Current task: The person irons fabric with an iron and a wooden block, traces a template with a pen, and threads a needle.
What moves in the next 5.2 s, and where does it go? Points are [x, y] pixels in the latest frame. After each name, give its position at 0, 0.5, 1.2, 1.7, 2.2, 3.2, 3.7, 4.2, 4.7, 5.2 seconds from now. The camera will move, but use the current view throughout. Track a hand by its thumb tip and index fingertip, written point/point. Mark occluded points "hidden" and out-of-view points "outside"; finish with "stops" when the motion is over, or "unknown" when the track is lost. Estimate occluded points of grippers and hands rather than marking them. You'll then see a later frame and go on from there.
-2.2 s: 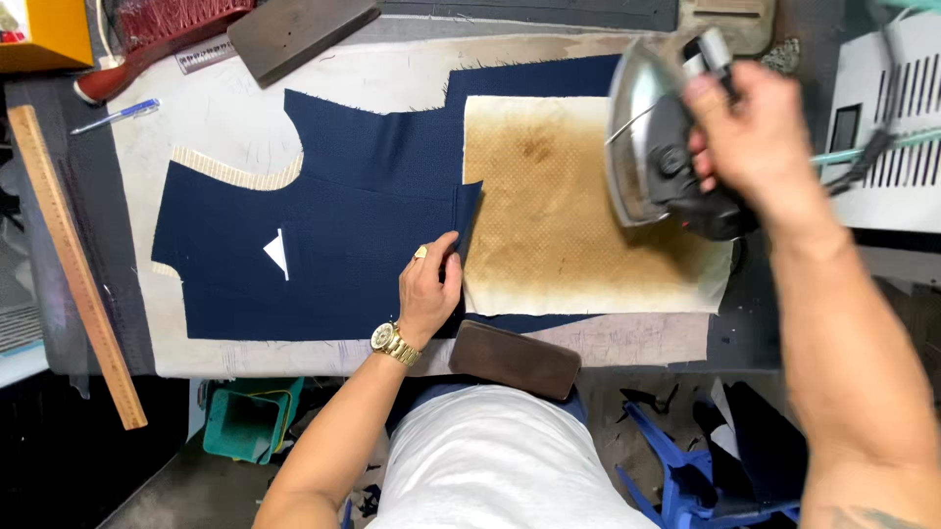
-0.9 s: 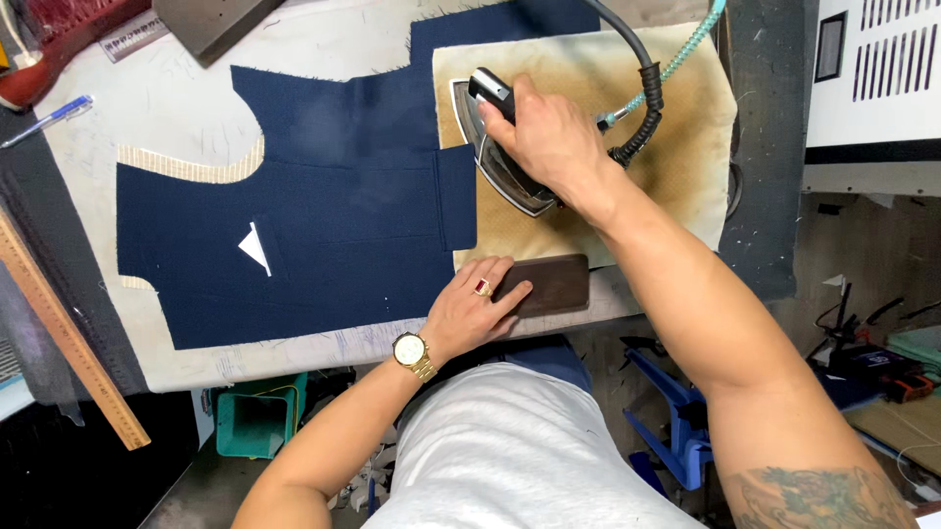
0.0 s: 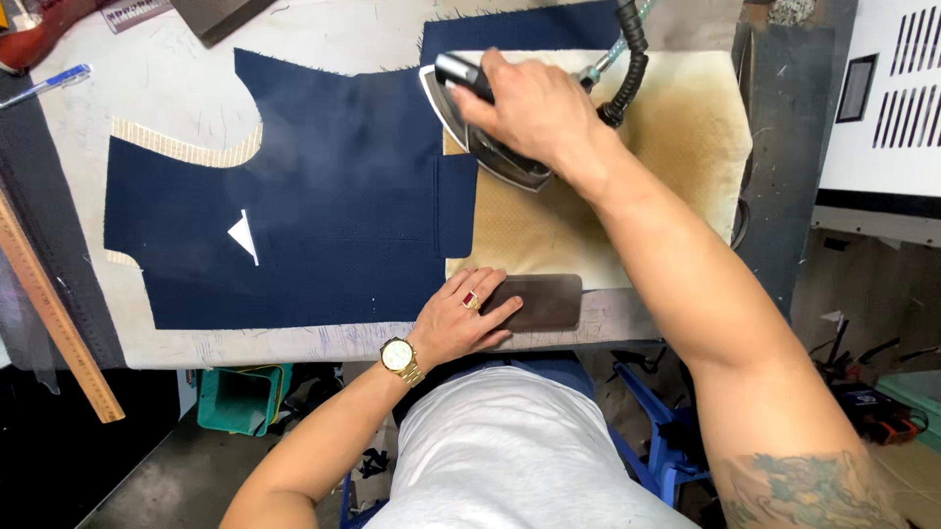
steam iron with black handle: [490, 125] [519, 198] [513, 174] [593, 135] [732, 59] outside outside hidden hidden hidden
dark brown wooden block: [526, 303] [526, 303] [466, 308] [507, 215] [570, 164] [548, 174] stops
left hand: [514, 326]/[519, 298] [510, 328]/[518, 299] [458, 341]/[450, 308] [489, 250]/[482, 214] [550, 198]/[561, 157] [346, 189]/[348, 171] [279, 98]/[295, 69] [115, 160]/[108, 141] [238, 247]/[234, 228] [259, 272]/[242, 247]
right hand: [457, 90]/[493, 80] [485, 165]/[514, 180] [485, 133]/[523, 145] [576, 92]/[617, 103] outside/[763, 24] unknown

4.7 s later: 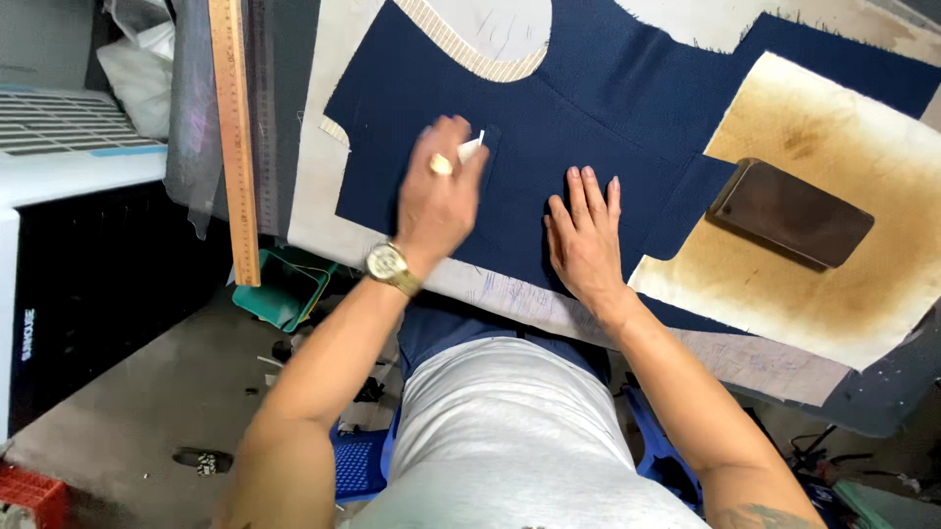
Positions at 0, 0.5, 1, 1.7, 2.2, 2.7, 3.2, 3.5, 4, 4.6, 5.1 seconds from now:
left hand: [473, 172]/[482, 152] [474, 202]/[476, 173] [408, 187]/[407, 159] [405, 186]/[405, 160] [432, 189]/[435, 168] [483, 184]/[498, 154] [471, 169]/[494, 140] [495, 185]/[519, 162] [425, 102]/[442, 64] [376, 163]/[387, 132] [337, 323]/[312, 301]
right hand: [547, 212]/[552, 193] [517, 230]/[516, 216] [523, 216]/[524, 200] [499, 263]/[499, 245] [541, 194]/[545, 179] [501, 216]/[505, 199] [501, 204]/[516, 183] [501, 213]/[511, 196] [497, 227]/[512, 214] [428, 278]/[425, 267] [436, 349]/[429, 343]

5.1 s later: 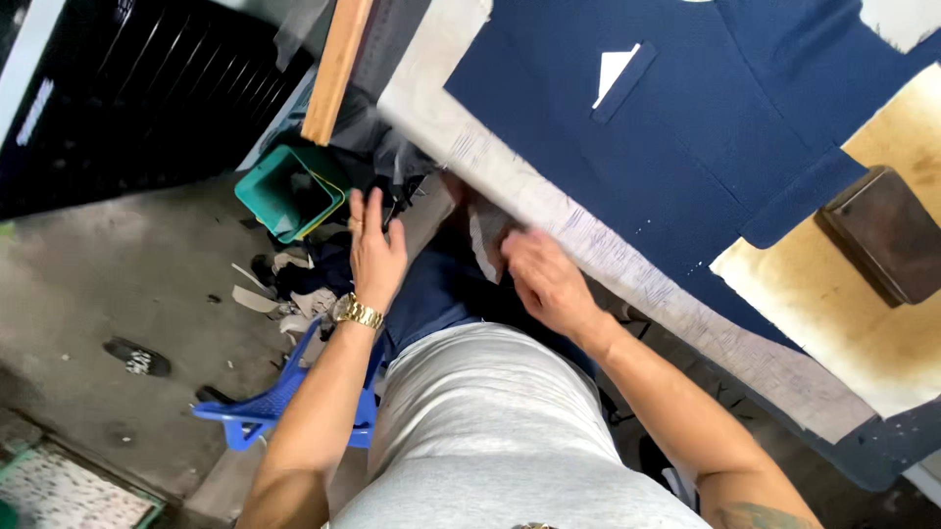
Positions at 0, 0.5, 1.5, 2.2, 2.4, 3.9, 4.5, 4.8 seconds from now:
clear plastic bag with dark contents: [400, 151] [400, 151] [379, 174] [401, 241] [399, 242] hidden hidden hidden
left hand: [397, 221]/[379, 188] [410, 245]/[417, 237] [342, 140]/[349, 133] [370, 204]/[369, 207] [358, 195]/[361, 198] [391, 114]/[390, 116] [441, 161]/[445, 146] [509, 86]/[525, 75]
right hand: [512, 270]/[509, 261] [512, 302]/[504, 288] [410, 184]/[413, 195] [417, 234]/[420, 222] [416, 237]/[416, 231] [383, 180]/[391, 186] outside outside

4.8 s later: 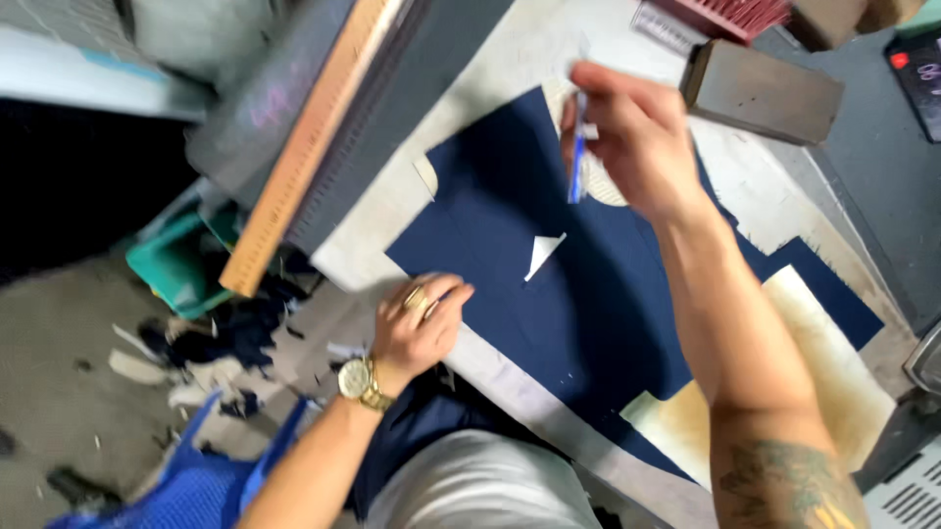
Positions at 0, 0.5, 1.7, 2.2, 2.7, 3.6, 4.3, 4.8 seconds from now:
blue ballpoint pen: [578, 132] [620, 265] [596, 280] [591, 277] [590, 278] [597, 273] stops
left hand: [452, 294]/[468, 287] [536, 286]/[550, 263] [528, 271]/[538, 260] stops
right hand: [580, 107]/[564, 72] [578, 255]/[577, 252] [555, 270]/[561, 270] [551, 266]/[556, 271] [551, 266]/[556, 271] [558, 261]/[562, 265] [560, 260]/[564, 264] [562, 256]/[569, 260]

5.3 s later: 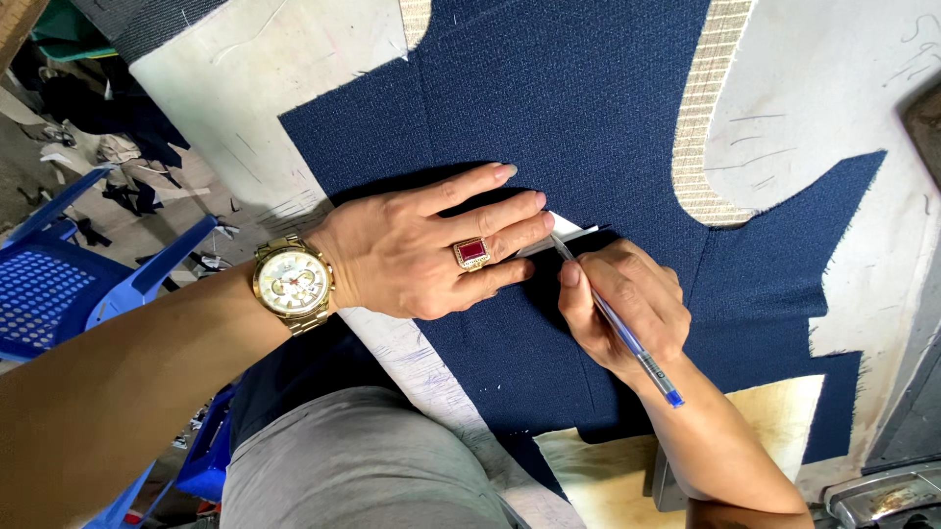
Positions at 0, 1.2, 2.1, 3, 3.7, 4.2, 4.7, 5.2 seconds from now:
blue ballpoint pen: [617, 320] [616, 318] [619, 318] [627, 318] [667, 317] outside hidden hidden
left hand: [514, 274]/[535, 256] [513, 274]/[535, 255] [514, 272]/[539, 258] [523, 270]/[538, 258] [522, 269]/[542, 261] [525, 309]/[572, 280] [530, 275]/[572, 260] [495, 209]/[539, 200]
right hand: [572, 269]/[576, 275] [572, 269]/[574, 276] [576, 267]/[578, 270] [582, 264]/[584, 270] [618, 263]/[609, 271] outside outside [515, 420]/[534, 420]

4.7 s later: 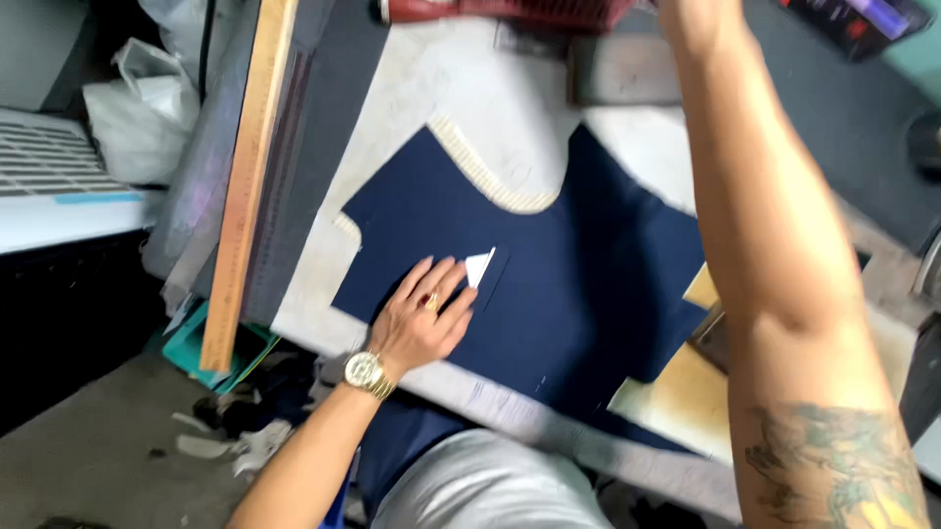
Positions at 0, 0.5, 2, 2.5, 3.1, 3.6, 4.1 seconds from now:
sewing needle with thread: hidden hidden hidden hidden [160, 209] [237, 205] [387, 45]
left hand: [468, 308]/[475, 287] [430, 292]/[440, 275] [360, 257]/[366, 235] [137, 222]/[153, 203] [142, 204]/[149, 206] [211, 179]/[240, 189] [377, 32]/[386, 40]
right hand: outside/[607, 21] [553, 404]/[564, 396] [437, 399]/[440, 389] [490, 318]/[484, 312] [398, 269]/[396, 253] [264, 226]/[261, 254] [449, 58]/[442, 80]

